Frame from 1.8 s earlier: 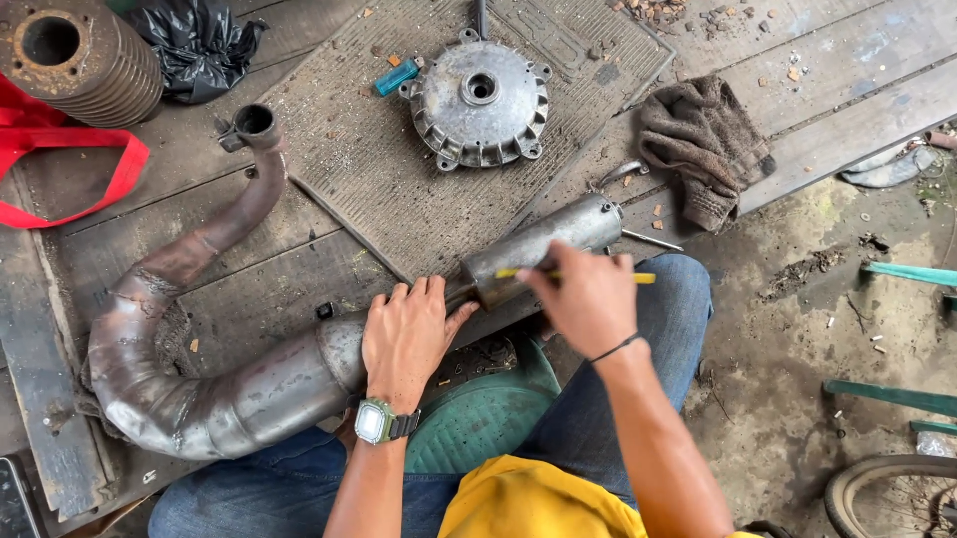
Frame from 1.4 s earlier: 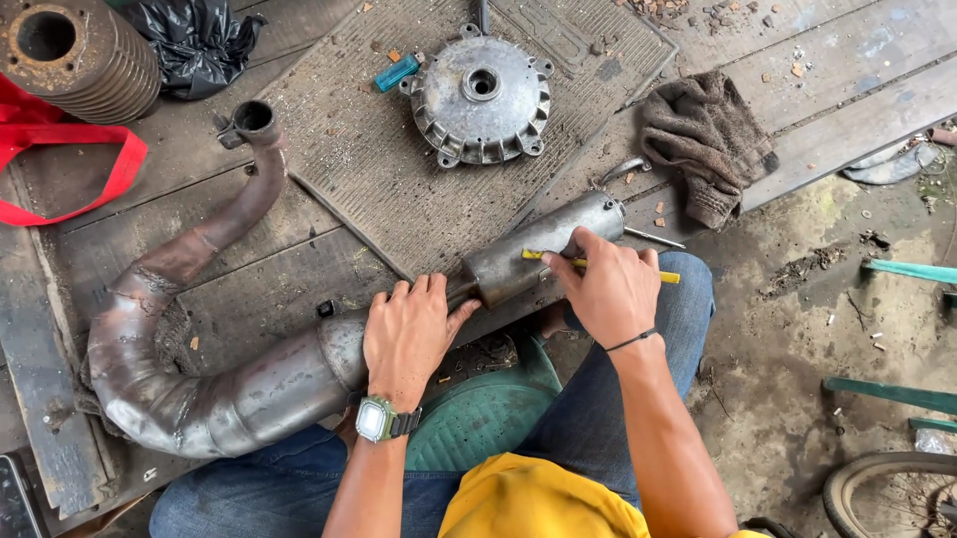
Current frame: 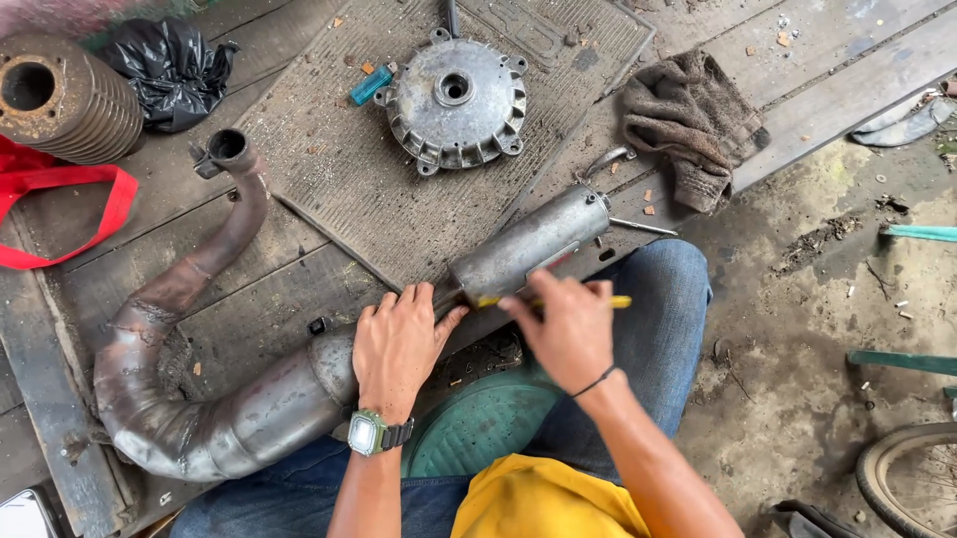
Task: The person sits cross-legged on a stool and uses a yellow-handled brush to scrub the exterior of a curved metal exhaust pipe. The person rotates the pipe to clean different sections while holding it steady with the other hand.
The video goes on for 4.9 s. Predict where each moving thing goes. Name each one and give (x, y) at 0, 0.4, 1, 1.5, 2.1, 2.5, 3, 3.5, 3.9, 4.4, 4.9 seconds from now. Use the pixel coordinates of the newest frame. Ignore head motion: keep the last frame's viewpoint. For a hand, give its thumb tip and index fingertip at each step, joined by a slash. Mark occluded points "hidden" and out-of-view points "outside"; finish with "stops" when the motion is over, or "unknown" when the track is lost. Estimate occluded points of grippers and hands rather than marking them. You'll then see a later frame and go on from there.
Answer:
yellow-handled brush: (553, 302) (572, 292) (538, 296) (540, 293) (594, 270) (536, 291) (607, 263) (560, 287) (576, 282) (642, 226) (588, 227)
right hand: (501, 305)/(528, 298) (517, 292)/(544, 287) (484, 300)/(510, 293) (485, 293)/(510, 291) (530, 268)/(553, 269) (484, 289)/(507, 287) (558, 247)/(582, 248) (511, 279)/(534, 277) (526, 266)/(554, 268) (593, 210)/(616, 214) (531, 232)/(552, 228)

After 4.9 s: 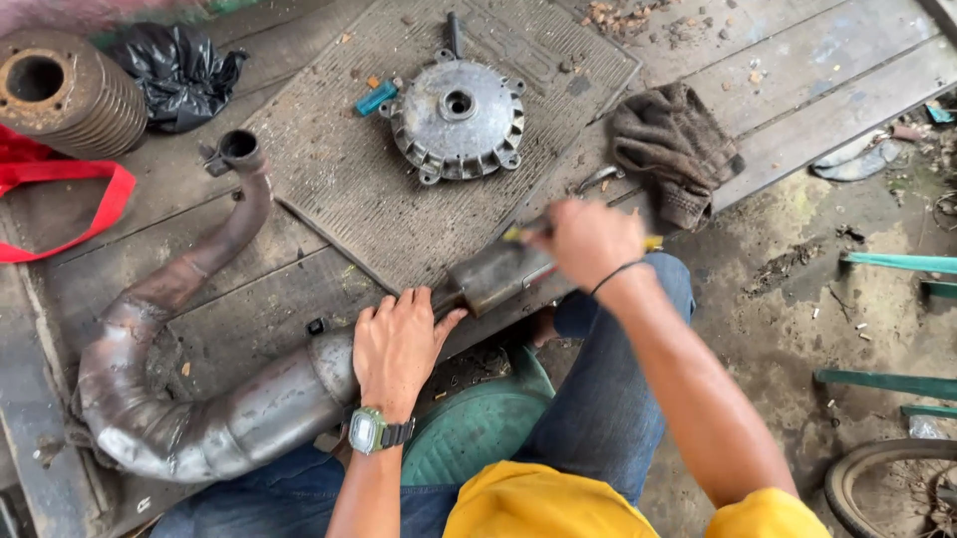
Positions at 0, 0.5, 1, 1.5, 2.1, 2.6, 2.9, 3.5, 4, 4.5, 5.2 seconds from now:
yellow-handled brush: (583, 238) (640, 245) (695, 285) (687, 296) (575, 319) (521, 318) (497, 336) (493, 340) (483, 327) (484, 335) (468, 333)
curved metal exhaust pipe: (290, 396) (290, 403) (315, 421) (312, 421) (307, 425) (306, 417) (292, 396) (297, 401) (295, 400) (297, 398) (277, 420)
left hand: (461, 314)/(422, 306) (460, 314)/(435, 272) (579, 308)/(560, 247) (513, 337)/(514, 286) (501, 323)/(446, 281) (482, 321)/(450, 273) (443, 330)/(418, 292) (444, 331)/(416, 301) (457, 322)/(416, 303) (452, 325)/(415, 303) (403, 381)/(348, 330)
right hand: (530, 241)/(549, 238) (605, 231)/(628, 233) (704, 264)/(686, 262) (694, 290)/(684, 267) (579, 326)/(566, 310) (528, 326)/(509, 317) (499, 339)/(492, 346) (495, 347)/(488, 359) (483, 340)/(473, 343) (486, 348)/(479, 341) (470, 349)/(459, 354)

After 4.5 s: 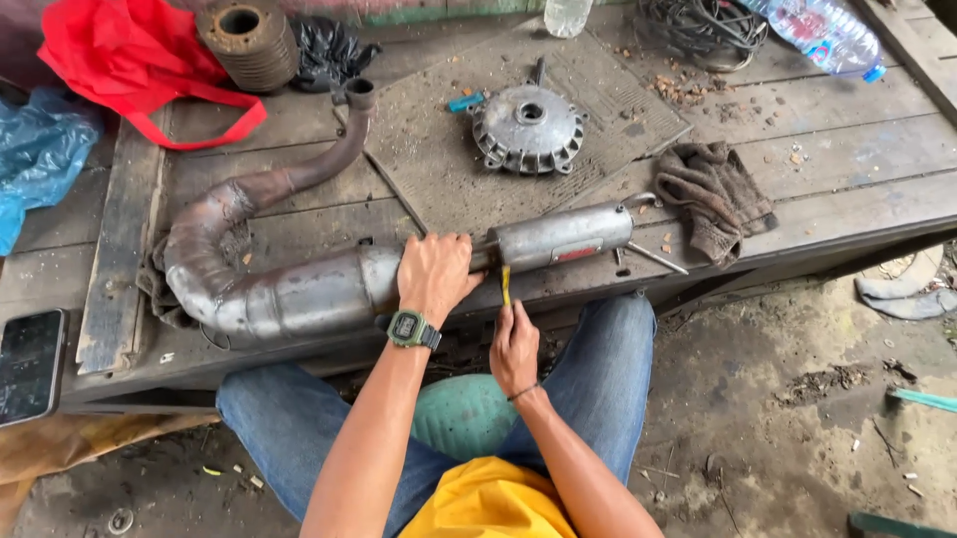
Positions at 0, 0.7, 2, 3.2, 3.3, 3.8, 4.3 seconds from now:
yellow-handled brush: (507, 303) (494, 295) (473, 297) (512, 279) (523, 275) (471, 294) (461, 300)
curved metal exhaust pipe: (335, 290) (316, 294) (309, 295) (301, 298) stops
left hand: (482, 279)/(456, 252) (428, 303)/(396, 244) stops
right hand: (506, 312)/(501, 313) (492, 307)/(480, 317) (465, 300)/(466, 296) (467, 278)/(485, 280) (481, 265)/(497, 275) (460, 284)/(468, 296) (455, 290)/(459, 305)

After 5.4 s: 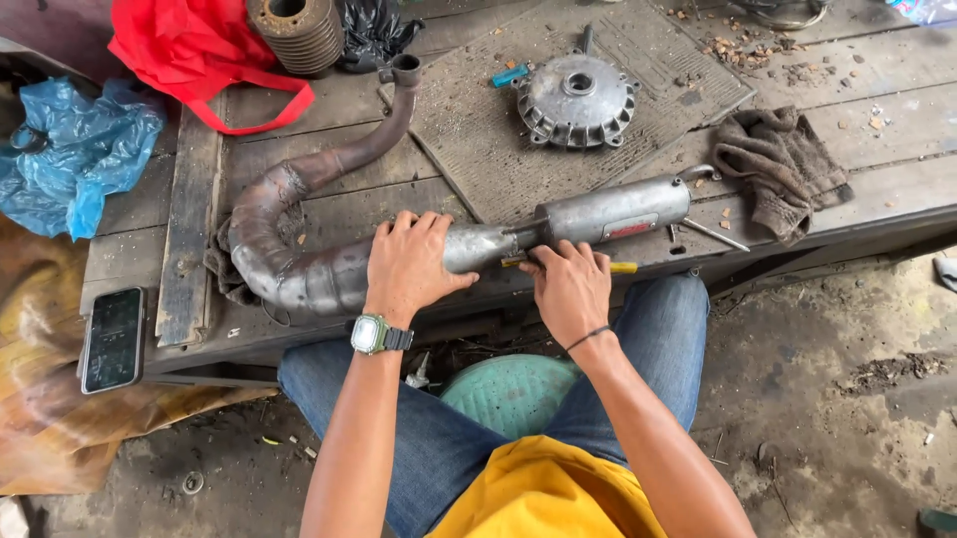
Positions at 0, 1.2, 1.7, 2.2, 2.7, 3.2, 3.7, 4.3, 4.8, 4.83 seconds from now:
yellow-handled brush: (568, 266) (545, 232) (533, 270) (521, 273) (518, 269) (525, 263) (522, 265) (641, 250) (661, 239) (653, 239)
right hand: (526, 266)/(535, 262) (506, 257)/(518, 255) (520, 263)/(528, 272) (516, 266)/(514, 272) (515, 260)/(511, 268) (517, 254)/(518, 263) (513, 258)/(515, 266) (649, 252)/(658, 242) (654, 247)/(657, 219) (641, 248)/(642, 221)

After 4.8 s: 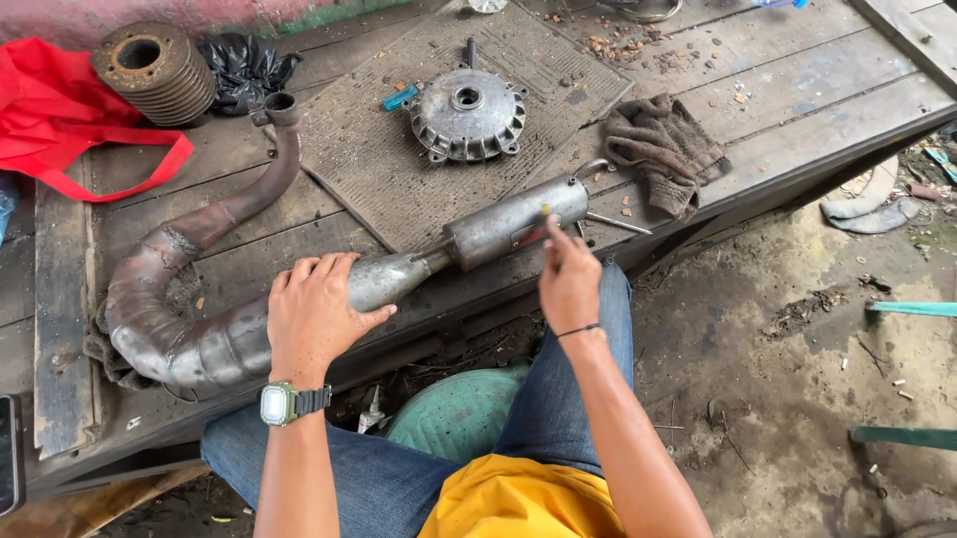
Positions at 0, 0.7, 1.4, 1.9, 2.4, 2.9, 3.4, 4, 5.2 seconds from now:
yellow-handled brush: (556, 241) (551, 228) (474, 287) (498, 281) (486, 275) (488, 295) (486, 285) (513, 267) (524, 285)
curved metal exhaust pipe: (248, 338) (250, 338) (251, 337) (253, 336) (255, 336) (256, 335) (253, 337) (253, 337) (266, 365)
left hand: (394, 310)/(352, 261) (392, 308)/(353, 259) (392, 309)/(354, 259) (390, 307)/(353, 260) (392, 307)/(353, 260) (390, 308)/(353, 260) (390, 308)/(353, 260) (389, 308)/(354, 260) (407, 333)/(362, 280)
right hand: (547, 251)/(542, 225) (546, 240)/(536, 216) (479, 297)/(460, 264) (499, 288)/(488, 259) (488, 283)/(477, 254) (486, 301)/(477, 277) (486, 289)/(478, 262) (509, 270)/(504, 241) (528, 302)/(515, 254)

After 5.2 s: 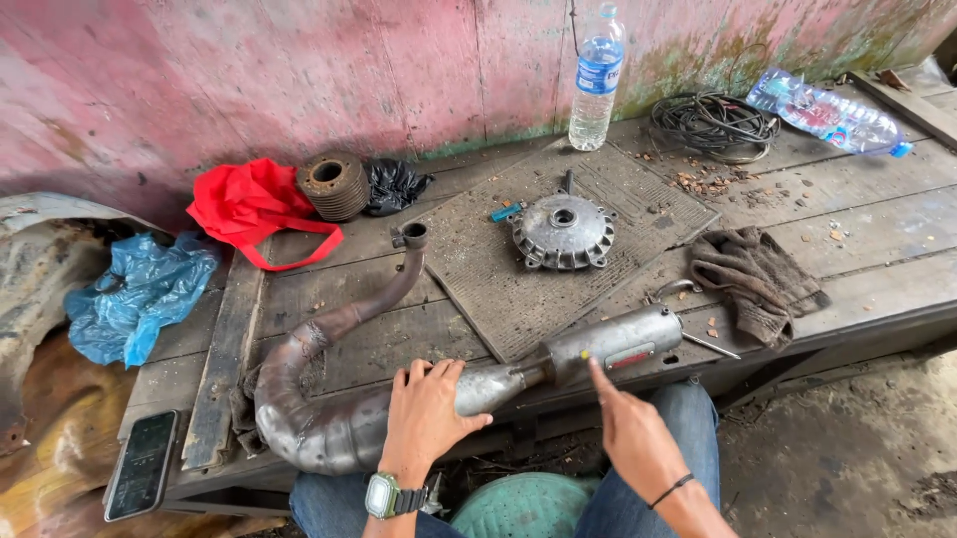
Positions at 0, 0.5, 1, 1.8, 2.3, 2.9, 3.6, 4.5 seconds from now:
yellow-handled brush: (604, 389) (600, 391) (596, 387) (642, 365) (661, 361) (679, 357) (649, 354) (700, 329)
curved metal exhaust pipe: (369, 423) (360, 421) (371, 412) (373, 412) (371, 412) (366, 415) (377, 407) (377, 403)
left hand: (490, 416)/(458, 361) (467, 401)/(420, 364) (467, 405)/(423, 364) (468, 405)/(427, 364) (468, 404)/(427, 364) (467, 405)/(425, 364) (470, 403)/(432, 362) (469, 402)/(433, 362)
right hand: (607, 406)/(598, 358) (604, 411)/(590, 363) (601, 411)/(590, 359) (642, 385)/(639, 338) (663, 380)/(650, 334) (680, 373)/(669, 329) (623, 344)/(655, 374) (679, 315)/(699, 328)

